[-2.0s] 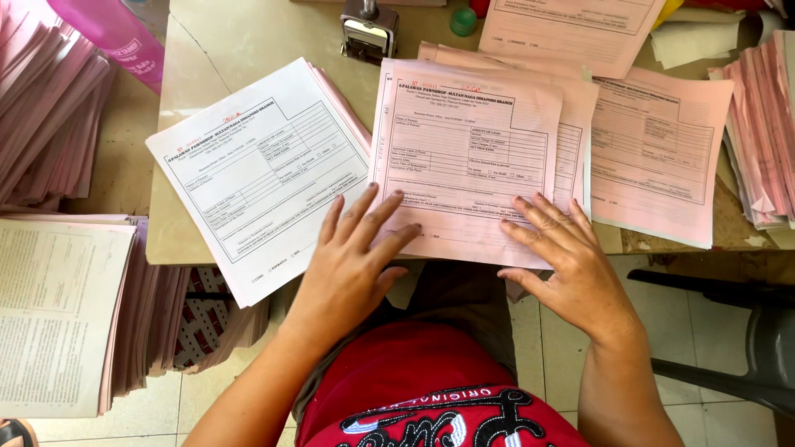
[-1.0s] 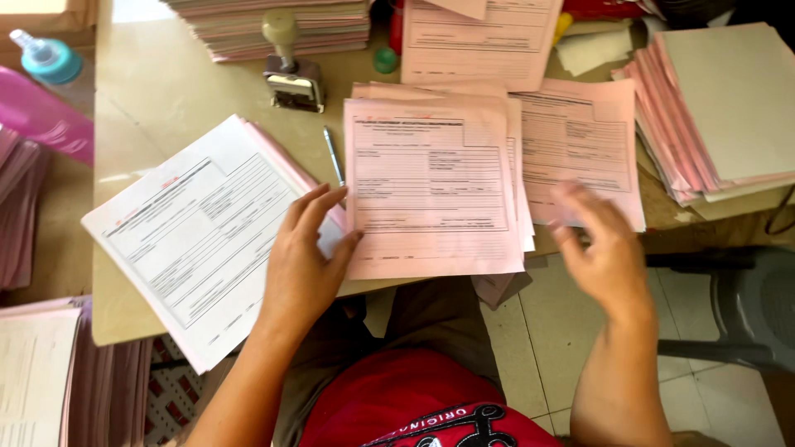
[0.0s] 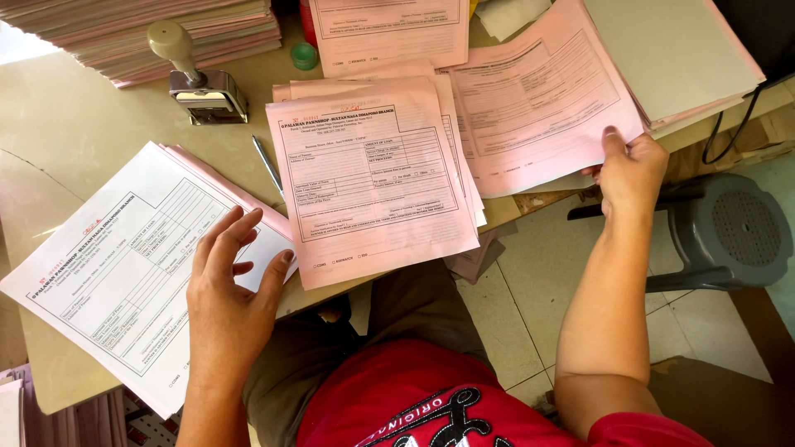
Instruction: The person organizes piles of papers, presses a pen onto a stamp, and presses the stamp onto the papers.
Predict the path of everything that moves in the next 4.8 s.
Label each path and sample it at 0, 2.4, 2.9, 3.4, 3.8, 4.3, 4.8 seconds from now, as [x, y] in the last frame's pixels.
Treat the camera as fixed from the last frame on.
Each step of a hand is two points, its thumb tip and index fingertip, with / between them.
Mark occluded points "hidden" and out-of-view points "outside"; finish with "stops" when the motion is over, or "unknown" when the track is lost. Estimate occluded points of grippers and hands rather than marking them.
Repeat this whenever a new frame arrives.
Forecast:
right hand: [607, 129]/[615, 156] outside outside outside outside outside outside

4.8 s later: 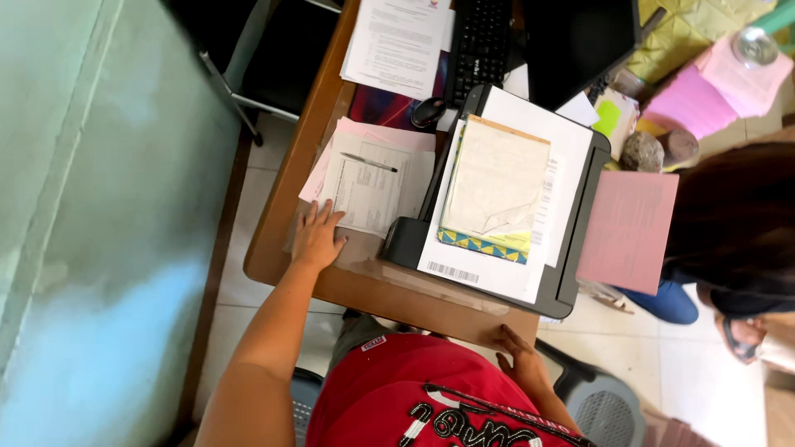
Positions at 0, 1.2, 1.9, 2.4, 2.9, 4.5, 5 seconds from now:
single pink sheet: [629, 231] [629, 231] [632, 215] hidden hidden hidden hidden
left hand: [345, 236]/[342, 211] [551, 371]/[563, 370] [628, 269]/[622, 268] [591, 406]/[595, 394] [600, 408]/[600, 401] outside outside
right hand: [497, 356]/[490, 341] outside outside outside outside outside outside

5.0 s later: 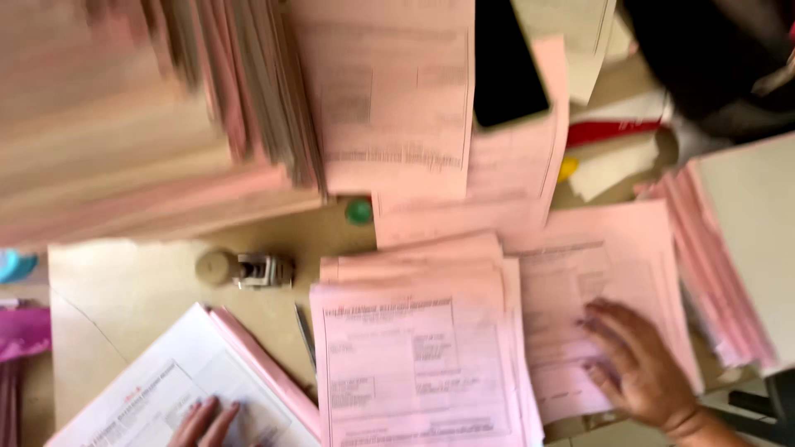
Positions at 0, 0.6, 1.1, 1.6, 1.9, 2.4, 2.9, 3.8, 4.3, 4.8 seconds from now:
bunch of pink forms: [596, 304] [596, 304] [596, 304] [596, 304] [596, 304] [596, 304] [596, 304] [598, 315] [715, 389] [507, 389]
left hand: [259, 432]/[237, 400] outside outside outside outside outside outside outside outside outside
right hand: [582, 363]/[576, 322] [584, 366]/[582, 331] [584, 342]/[586, 325] [583, 346]/[582, 321] [584, 337]/[579, 320] [591, 333]/[592, 317] outside [679, 404]/[704, 404] outside outside

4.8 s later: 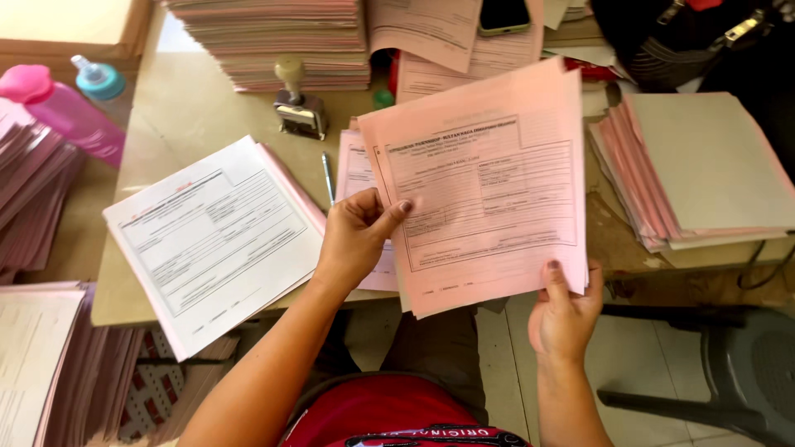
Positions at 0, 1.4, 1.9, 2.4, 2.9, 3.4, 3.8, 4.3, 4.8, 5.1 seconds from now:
bunch of pink forms: [481, 192] [510, 207] [540, 208] [505, 203] [253, 155] [255, 220] [263, 225] [259, 214] [268, 205] [402, 111]
bunch of white forms: hidden [392, 232] [404, 225] [347, 184] [446, 222] [482, 207] [570, 203] stops
left hand: [408, 203]/[404, 214] [374, 178]/[366, 212] [363, 188]/[338, 153] [420, 200]/[386, 157] [249, 199]/[233, 175] [222, 226]/[214, 211] [225, 230]/[218, 213] [219, 228]/[206, 214] [205, 219]/[203, 200] [278, 171]/[289, 166]
right hand: [553, 260]/[577, 261] [548, 278]/[548, 270] [564, 281]/[559, 281] [555, 279]/[551, 268] [533, 232]/[564, 207] [569, 244]/[580, 217] [638, 249]/[654, 230] [439, 268]/[457, 212] [402, 257]/[405, 201] [435, 183]/[466, 138]

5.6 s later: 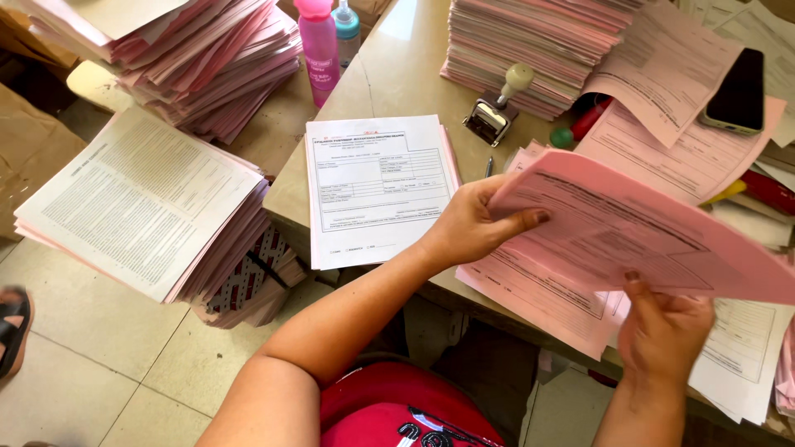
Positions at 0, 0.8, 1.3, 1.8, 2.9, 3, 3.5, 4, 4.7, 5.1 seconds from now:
bunch of pink forms: [640, 230] [557, 204] [574, 249] [571, 253] [574, 278] stops
metal numbering stamp: [494, 112] [494, 112] [494, 112] [494, 112] [494, 112] [494, 112] [494, 112] [474, 93] [334, 213] [334, 217]
silver pen: [489, 166] [489, 166] [489, 166] [489, 166] [489, 166] [489, 166] [489, 166] [489, 166] [482, 208] [501, 149]
left hand: [544, 218]/[551, 199] [534, 225]/[532, 216] [530, 246]/[526, 191] [476, 223]/[480, 193] [482, 270]/[481, 255] [479, 266]/[480, 252] [470, 256]/[471, 241] [418, 190]/[434, 186] [293, 166]/[350, 163] [307, 175]/[353, 180]
right hand: [634, 276]/[670, 270] [615, 286]/[626, 268] [625, 300]/[669, 261] [627, 302]/[673, 265] [637, 320]/[682, 278] [639, 318]/[684, 278] [566, 146]/[605, 101] [470, 101]/[491, 91] [495, 188]/[487, 183] [539, 135]/[524, 136]

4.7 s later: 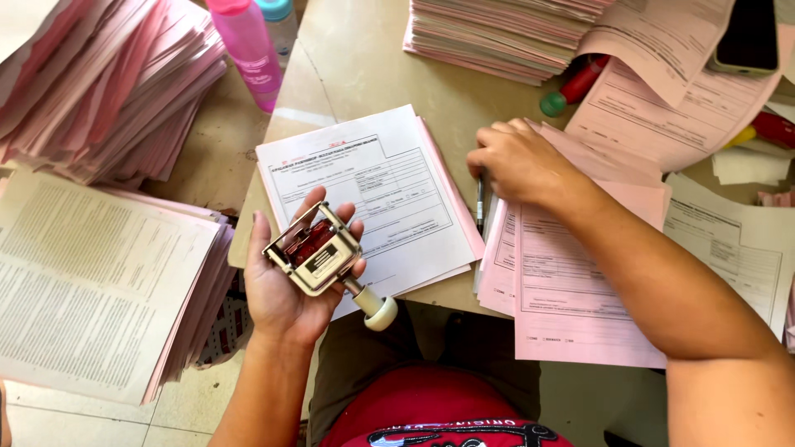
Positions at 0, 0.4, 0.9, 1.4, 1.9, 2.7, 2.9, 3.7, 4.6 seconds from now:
bunch of pink forms: [584, 279] [584, 279] [584, 279] [584, 279] [599, 278] [398, 211] [407, 215] stops
metal numbering stamp: [320, 255] [320, 256] [345, 287] [369, 386] [415, 384] [360, 368] [354, 373] [365, 377] [360, 371]
silver pen: [479, 199] [495, 133] [693, 290] [552, 340] [597, 361] [409, 327] [443, 398] [428, 341] [416, 349]
left hand: [258, 214]/[325, 191] [277, 215]/[334, 208] [312, 242]/[365, 224] [361, 356]/[406, 353] [420, 360]/[450, 359] [350, 349]/[377, 344] [339, 359]/[369, 341] [351, 367]/[376, 351] [345, 362]/[371, 347]
right hand: [490, 174]/[481, 170] [537, 111]/[521, 115] [671, 251]/[671, 249] [498, 349]/[512, 314] [594, 362]/[571, 324] [384, 334]/[374, 273] [396, 383]/[372, 352] [394, 354]/[388, 347] [384, 361]/[377, 358]

